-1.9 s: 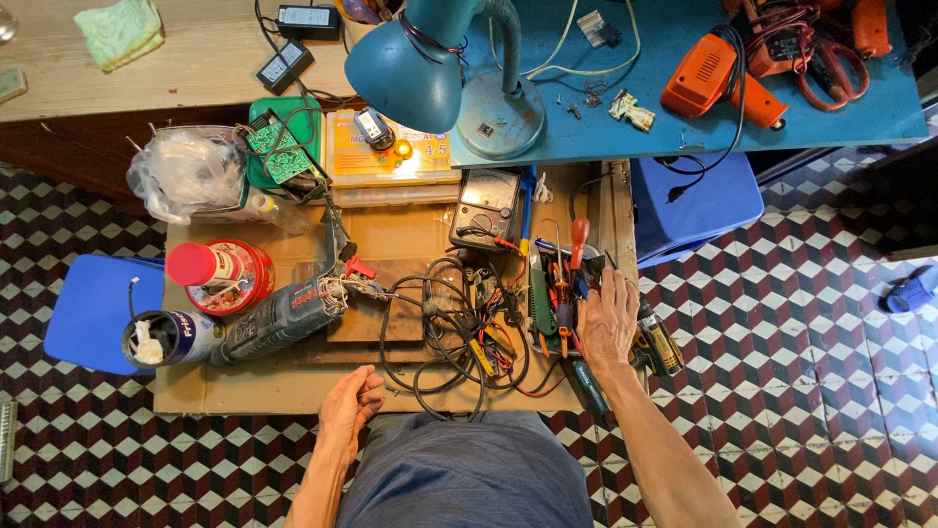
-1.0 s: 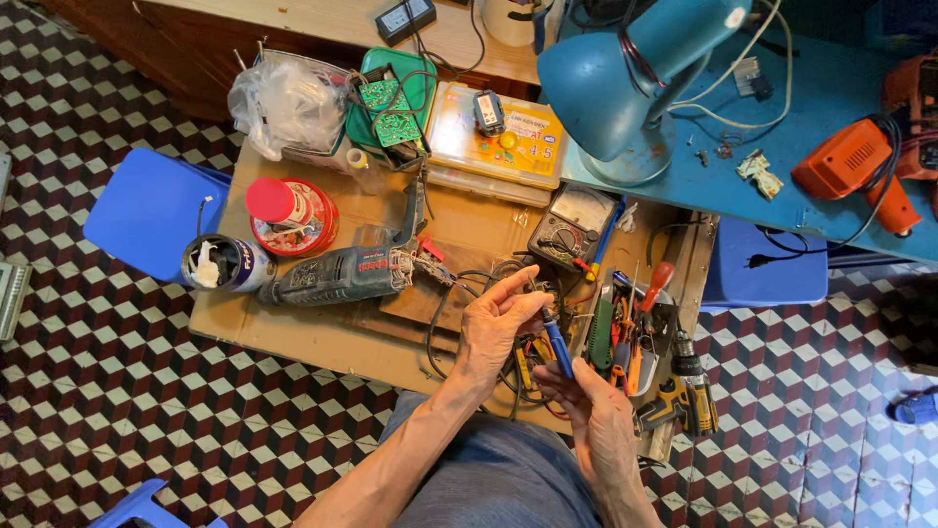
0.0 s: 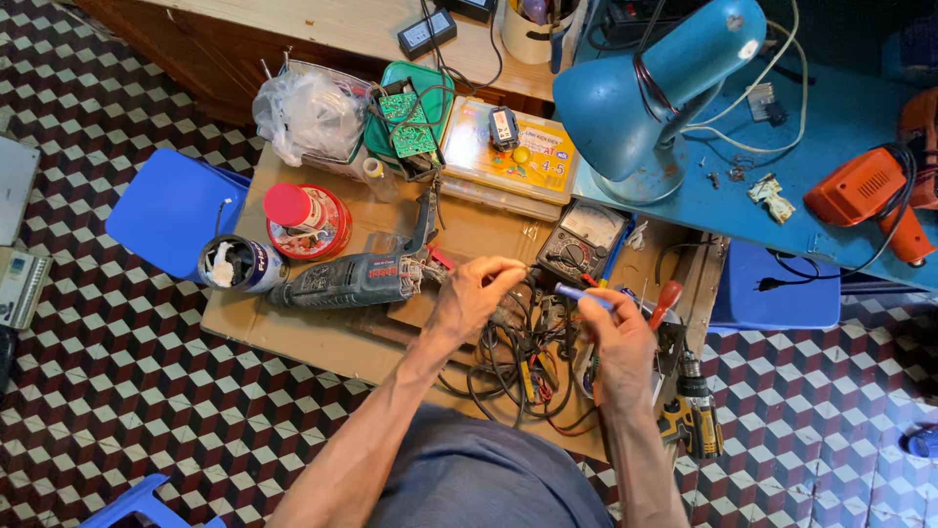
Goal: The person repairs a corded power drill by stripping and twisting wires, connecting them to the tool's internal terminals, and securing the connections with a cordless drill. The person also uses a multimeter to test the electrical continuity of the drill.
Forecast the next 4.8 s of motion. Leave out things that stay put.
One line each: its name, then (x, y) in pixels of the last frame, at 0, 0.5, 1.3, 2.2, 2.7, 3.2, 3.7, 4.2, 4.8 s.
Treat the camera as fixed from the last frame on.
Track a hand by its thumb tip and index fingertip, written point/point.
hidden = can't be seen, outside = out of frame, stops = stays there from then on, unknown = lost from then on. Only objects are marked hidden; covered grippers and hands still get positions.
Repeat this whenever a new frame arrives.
small blue-handled screwdriver: (576, 295) (567, 285) (533, 300) (586, 329) (493, 296) (468, 286) (466, 284) (465, 282) (452, 277)
left hand: (516, 274)/(520, 267) (514, 301)/(515, 291) (504, 306)/(511, 283) (474, 313)/(462, 312) (471, 291)/(472, 290) (474, 290)/(474, 290) (472, 291)/(475, 290) (457, 292)/(466, 294) (464, 290)/(467, 292)
right hand: (584, 303)/(584, 295) (588, 285)/(580, 285) (554, 292)/(544, 293) (595, 331)/(585, 325) (496, 300)/(494, 290) (467, 288)/(466, 278) (464, 287)/(461, 276) (465, 290)/(462, 283) (449, 278)/(453, 277)

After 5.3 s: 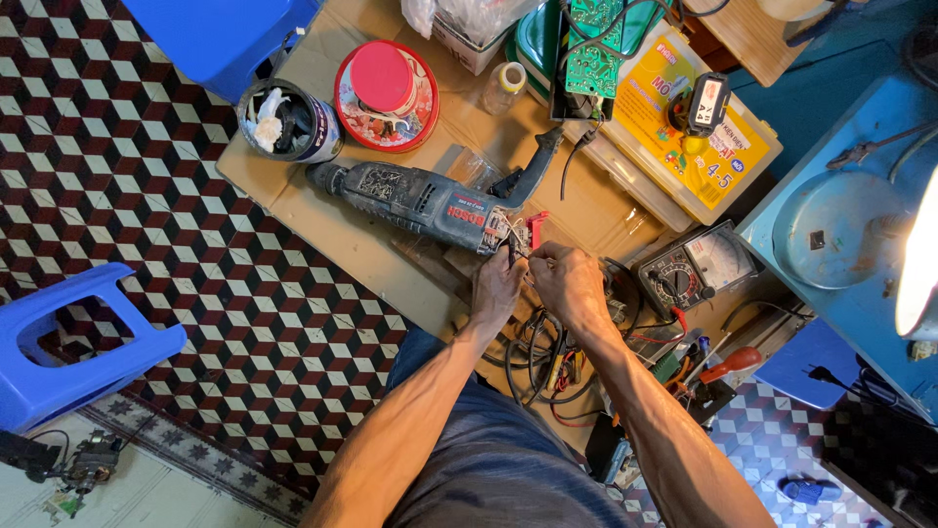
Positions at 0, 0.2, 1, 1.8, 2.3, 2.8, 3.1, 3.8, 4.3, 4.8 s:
small blue-handled screwdriver: (532, 260) (534, 263) (545, 272) (539, 262) (536, 264) (631, 362) (692, 424) (682, 438) stops
black drill power cord: (536, 352) (536, 352) (536, 352) (536, 352) (536, 352) (536, 352) (536, 352) (536, 345) (529, 339) (532, 328)
wired red and black trigger switch: (526, 236) (525, 237) (526, 241) (526, 238) (521, 241) (504, 237) (520, 249) (528, 255) (536, 237) (536, 237)
left hand: (526, 260)/(522, 262) (527, 260)/(523, 267) (533, 259)/(529, 259) (529, 260)/(521, 253) (523, 259)/(522, 258) (513, 262)/(506, 255) (517, 271)/(522, 272) (509, 267)/(511, 277) (460, 239)/(450, 250) (467, 255)/(479, 179)
right hand: (535, 258)/(533, 257) (538, 263)/(537, 257) (546, 277)/(544, 267) (538, 265)/(538, 260) (539, 263)/(537, 270) (605, 345)/(594, 348) (677, 415)/(700, 406) (537, 368)/(542, 352) (563, 349)/(574, 336) (566, 346)/(575, 331)

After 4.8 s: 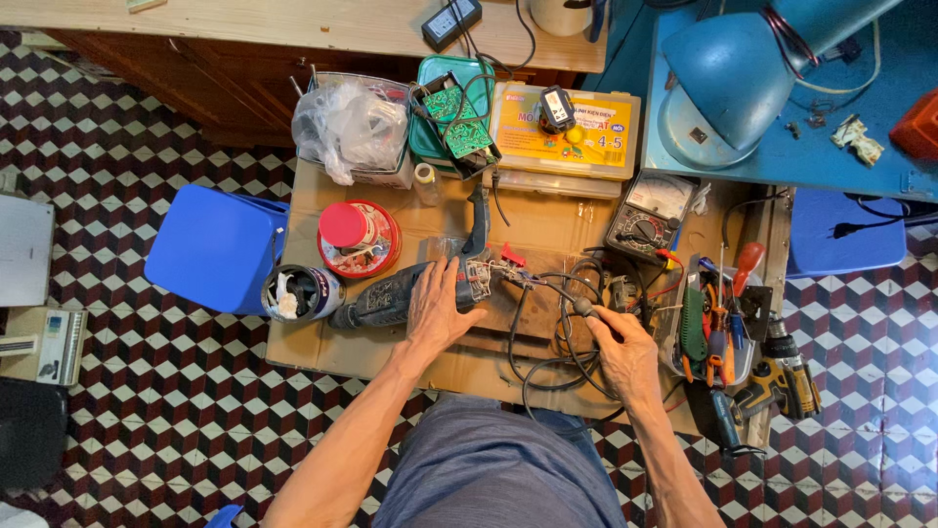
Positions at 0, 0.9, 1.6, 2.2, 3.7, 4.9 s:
grey-blue Bosch corded drill: (415, 292) (420, 313) (431, 319) (427, 321) (421, 304) (443, 308)
black drill power cord: (564, 330) (565, 330) (588, 320) (588, 320) (544, 378) (578, 387)
wired red and black trigger switch: (510, 264) (512, 322) (505, 310) (492, 323) (443, 241) (457, 298)
left hand: (482, 313)/(452, 257) (465, 348)/(473, 282) (455, 355)/(459, 291) (454, 353)/(455, 289) (418, 347)/(436, 261) (467, 325)/(441, 262)
right hand: (592, 322)/(594, 308) (530, 342)/(540, 326) (506, 347)/(518, 317) (491, 370)/(501, 336) (407, 270)/(462, 241) (493, 272)/(488, 263)

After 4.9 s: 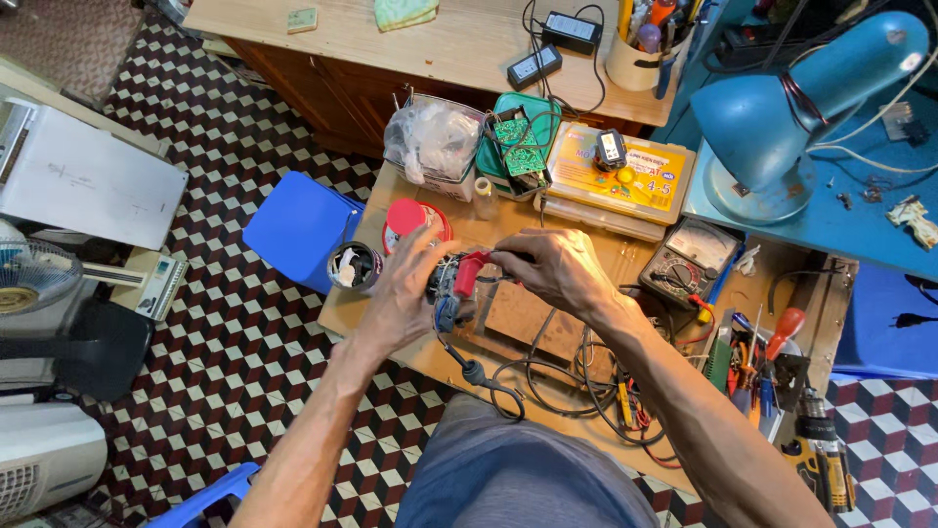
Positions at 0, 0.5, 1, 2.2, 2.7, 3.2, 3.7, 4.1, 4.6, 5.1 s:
grey-blue Bosch corded drill: (447, 282) (452, 271) (464, 282) (471, 291) (464, 285) (453, 284) (450, 285) (431, 284) (433, 276) (434, 271)
black drill power cord: (539, 374) (539, 374) (479, 344) (517, 360) (522, 351) (527, 366) (533, 367) (522, 365) (552, 352) (580, 351)
wired red and black trigger switch: (462, 279) (475, 265) (481, 268) (490, 243) (507, 255) (504, 268) (504, 264) (478, 267) (484, 249) (484, 246)
left hand: (465, 305)/(454, 242) (470, 281)/(457, 241) (480, 292)/(463, 251) (504, 316)/(467, 264) (493, 312)/(464, 245) (483, 307)/(454, 251) (479, 306)/(459, 260) (462, 311)/(450, 247) (461, 299)/(446, 246) (457, 290)/(442, 244)
right hand: (494, 258)/(494, 254) (453, 338)/(484, 286) (465, 307)/(476, 277) (479, 200)/(496, 234) (506, 220)/(515, 241) (513, 276)/(516, 251) (522, 267)/(520, 250) (493, 275)/(500, 256) (532, 281)/(546, 218) (571, 231)/(567, 216)

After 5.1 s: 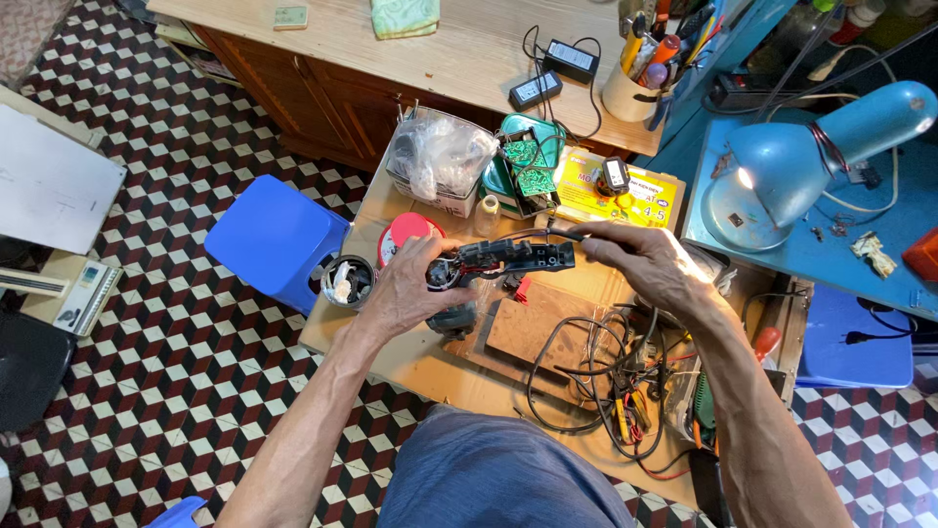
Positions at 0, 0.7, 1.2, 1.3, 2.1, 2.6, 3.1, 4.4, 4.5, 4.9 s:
grey-blue Bosch corded drill: (448, 279) (456, 293) (484, 311) (488, 314) (489, 340) (493, 366) (480, 366) (489, 361) (486, 352) (475, 356)
black drill power cord: (594, 359) (576, 363) (563, 371) (566, 375) (577, 339) stops
wired red and black trigger switch: (495, 257) (502, 278) (525, 312) (528, 316) hidden hidden hidden hidden hidden hidden
left hand: (472, 299)/(455, 252) (481, 318)/(472, 269) (502, 337)/(504, 287) (506, 343)/(506, 291) (439, 348)/(422, 336) (445, 334)/(491, 338) (443, 331)/(490, 344) (475, 344)/(495, 358) (470, 335)/(487, 344) (476, 348)/(477, 376)
right hand: (590, 247)/(579, 233) (587, 278)/(574, 249) (583, 284)/(557, 294) (584, 279)/(555, 290) (542, 375)/(547, 356) (543, 407)/(551, 382) (540, 449)/(530, 387) (558, 471)/(553, 423) (559, 453)/(556, 410) (573, 409)/(555, 382)

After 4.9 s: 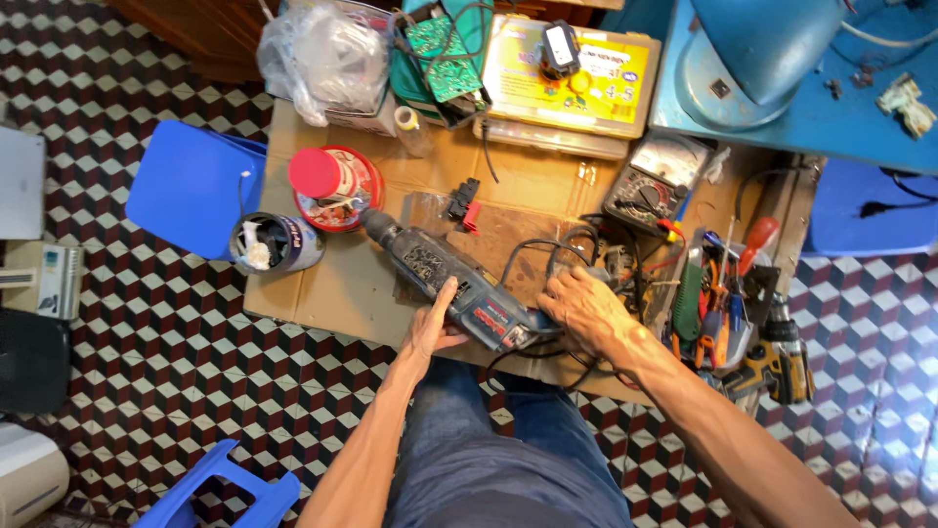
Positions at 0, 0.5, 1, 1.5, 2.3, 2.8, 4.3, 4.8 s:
left hand: (450, 285)/(464, 305) (479, 305)/(471, 324) (529, 357)/(547, 298) (534, 350)/(559, 300) (506, 348)/(541, 288) (498, 346)/(537, 286) (561, 333)/(574, 260) (566, 324)/(576, 274)
right hand: (571, 330)/(549, 303) (586, 313)/(572, 272) (578, 320)/(571, 315) (586, 325)/(578, 320) (584, 323)/(579, 315) (587, 319)/(579, 308) (582, 310)/(580, 304) (583, 308)/(578, 300)

